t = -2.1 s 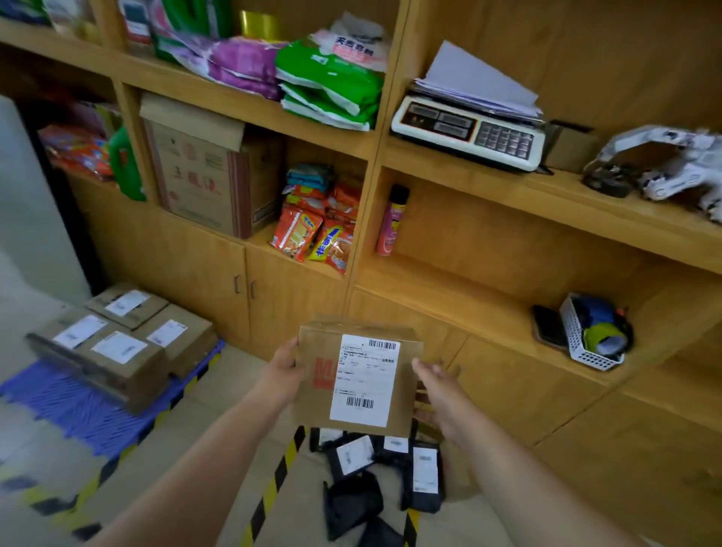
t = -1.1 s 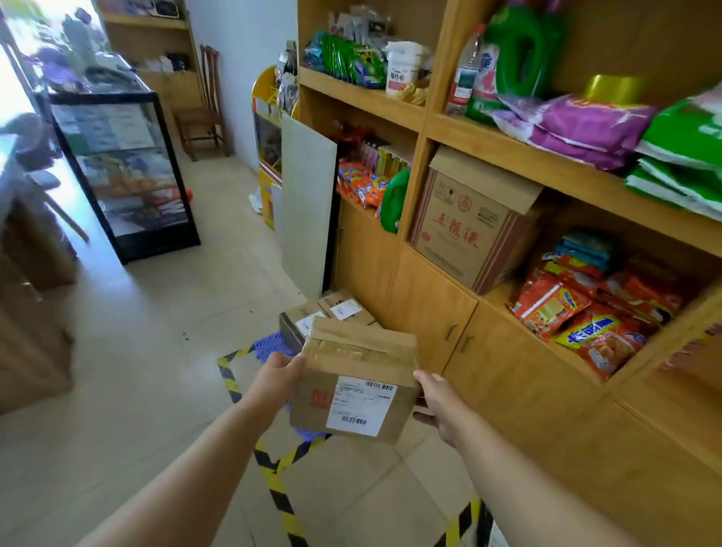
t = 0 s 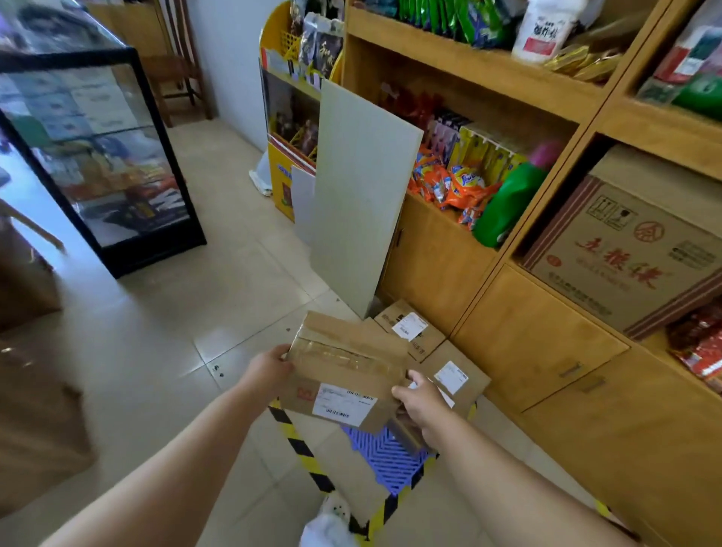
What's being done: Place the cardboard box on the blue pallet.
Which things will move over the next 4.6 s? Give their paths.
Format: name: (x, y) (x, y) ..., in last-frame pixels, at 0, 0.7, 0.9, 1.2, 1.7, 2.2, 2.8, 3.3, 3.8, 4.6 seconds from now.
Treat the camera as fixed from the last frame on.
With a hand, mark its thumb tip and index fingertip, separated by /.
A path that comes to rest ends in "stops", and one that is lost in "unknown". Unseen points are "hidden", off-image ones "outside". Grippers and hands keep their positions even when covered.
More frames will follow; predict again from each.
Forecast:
taped cardboard box with red logo: (344, 372) (323, 300) (307, 303) (299, 316) (323, 362) (336, 372) (333, 371) (333, 370) (331, 364) (331, 364)
left hand: (286, 365)/(298, 348) (281, 286)/(290, 282) (266, 289)/(277, 286) (262, 300)/(276, 298) (292, 348)/(304, 347) (309, 358)/(318, 356) (306, 358)/(316, 355) (307, 357)/(316, 355) (318, 337)/(330, 334) (339, 267)/(354, 269)
right hand: (393, 390)/(400, 374) (350, 320)/(364, 315) (326, 322)/(348, 322) (311, 339)/(329, 340) (328, 387)/(346, 389) (336, 396)/(353, 395) (335, 396)/(352, 392) (335, 395)/(353, 394) (349, 384)/(355, 384) (384, 333)/(389, 329)

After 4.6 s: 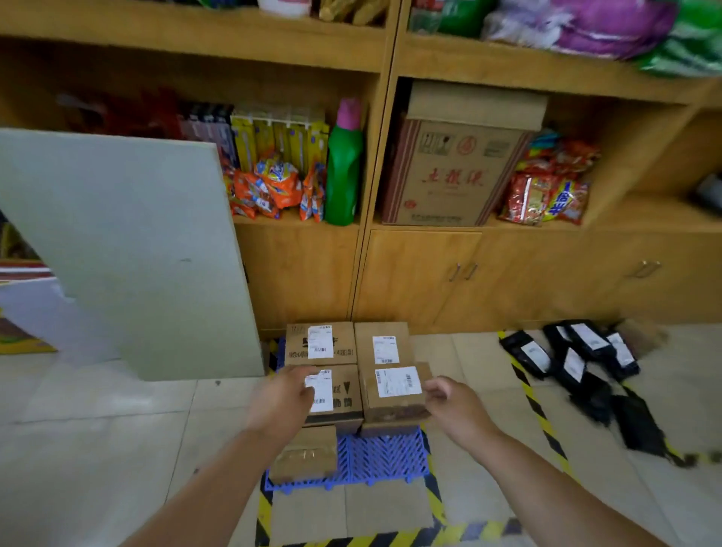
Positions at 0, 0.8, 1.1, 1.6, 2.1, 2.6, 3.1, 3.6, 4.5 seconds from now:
left hand: (307, 380)/(319, 362) (692, 415)/(691, 395) outside outside outside outside outside outside outside
right hand: (426, 397)/(417, 386) outside outside outside outside outside outside outside outside

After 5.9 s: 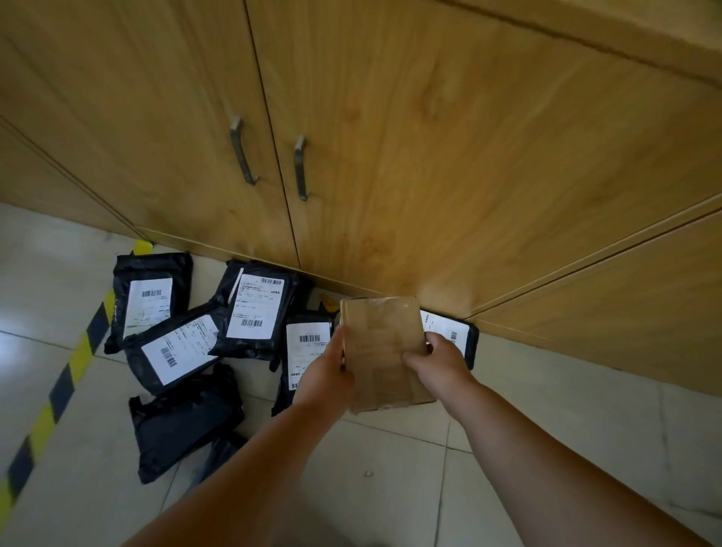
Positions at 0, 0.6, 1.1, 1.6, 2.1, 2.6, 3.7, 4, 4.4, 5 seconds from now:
small plain cardboard box with white label: (385, 352) (326, 336) hidden hidden hidden hidden hidden hidden hidden hidden
left hand: (347, 367)/(355, 316) (93, 347)/(64, 176) unknown
right hand: (404, 353)/(409, 344) (396, 278)/(399, 262) unknown

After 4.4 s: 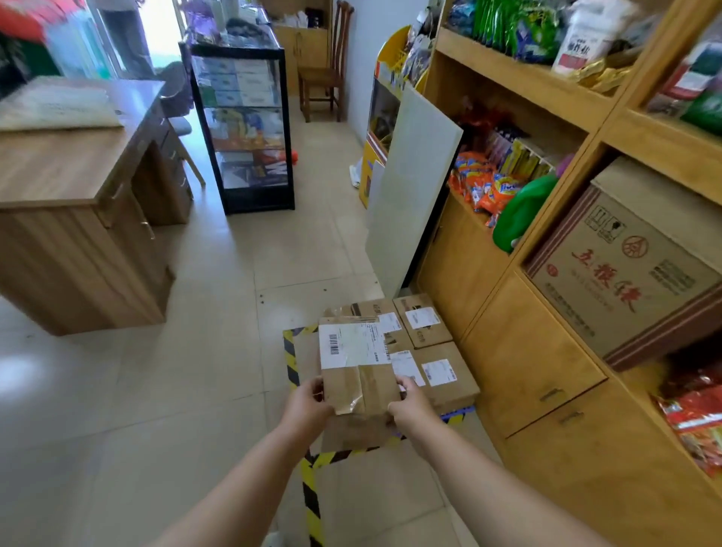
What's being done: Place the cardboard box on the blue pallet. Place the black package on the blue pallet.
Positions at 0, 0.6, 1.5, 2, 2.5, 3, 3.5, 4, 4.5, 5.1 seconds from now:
small plain cardboard box with white label: (358, 379) (333, 332) (342, 360) (345, 369) (348, 370) (351, 376) stops
left hand: (336, 411)/(332, 381) (309, 342)/(307, 323) (324, 362)/(328, 359) (330, 374)/(332, 370) (333, 377)/(331, 374) (329, 349)/(349, 334) (336, 350)/(350, 336) (330, 344)/(349, 336) (329, 331)/(349, 325) (348, 289)/(366, 290)
right hand: (394, 408)/(387, 377) (361, 346)/(356, 328) (362, 369)/(364, 360) (357, 383)/(369, 371) (358, 378)/(367, 371) (333, 389)/(357, 374) (335, 389)/(358, 369) (329, 389)/(357, 372) (350, 362)/(366, 356) (368, 323)/(382, 318)

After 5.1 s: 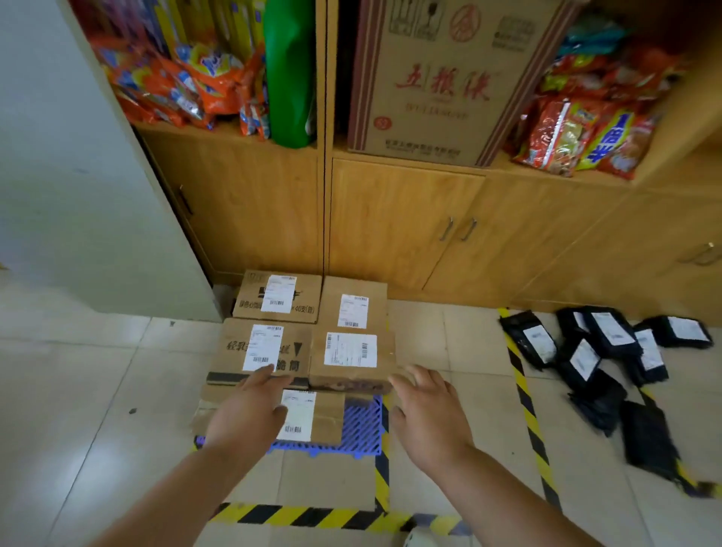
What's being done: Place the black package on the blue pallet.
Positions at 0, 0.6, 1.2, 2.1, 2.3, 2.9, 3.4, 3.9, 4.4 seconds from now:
left hand: (279, 398)/(293, 364) (587, 364)/(592, 320) outside outside outside outside outside outside outside
right hand: (392, 394)/(382, 363) outside outside outside outside outside outside outside outside

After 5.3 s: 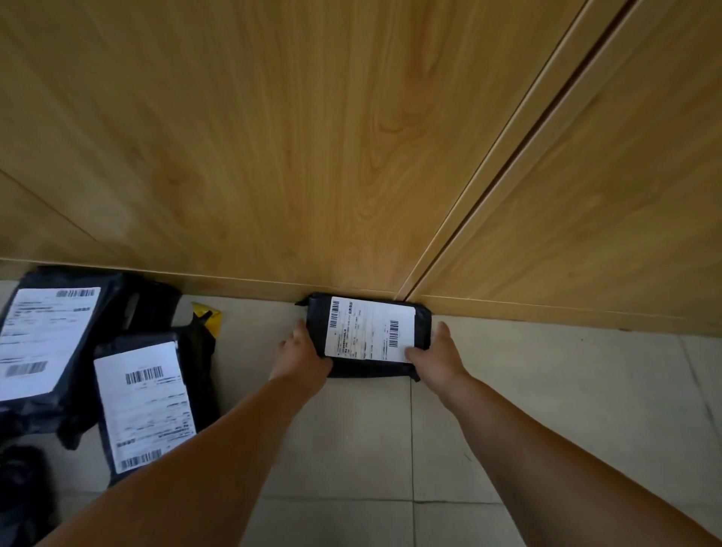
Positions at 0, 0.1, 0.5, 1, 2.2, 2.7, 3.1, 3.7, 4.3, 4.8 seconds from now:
black package with white label: (368, 335) (367, 335) (341, 385) outside hidden hidden hidden hidden hidden hidden
left hand: (323, 362)/(307, 327) (323, 360)/(312, 335) (253, 394)/(252, 354) unknown
right hand: (408, 352)/(425, 330) (407, 353)/(422, 334) (396, 382)/(437, 362) unknown

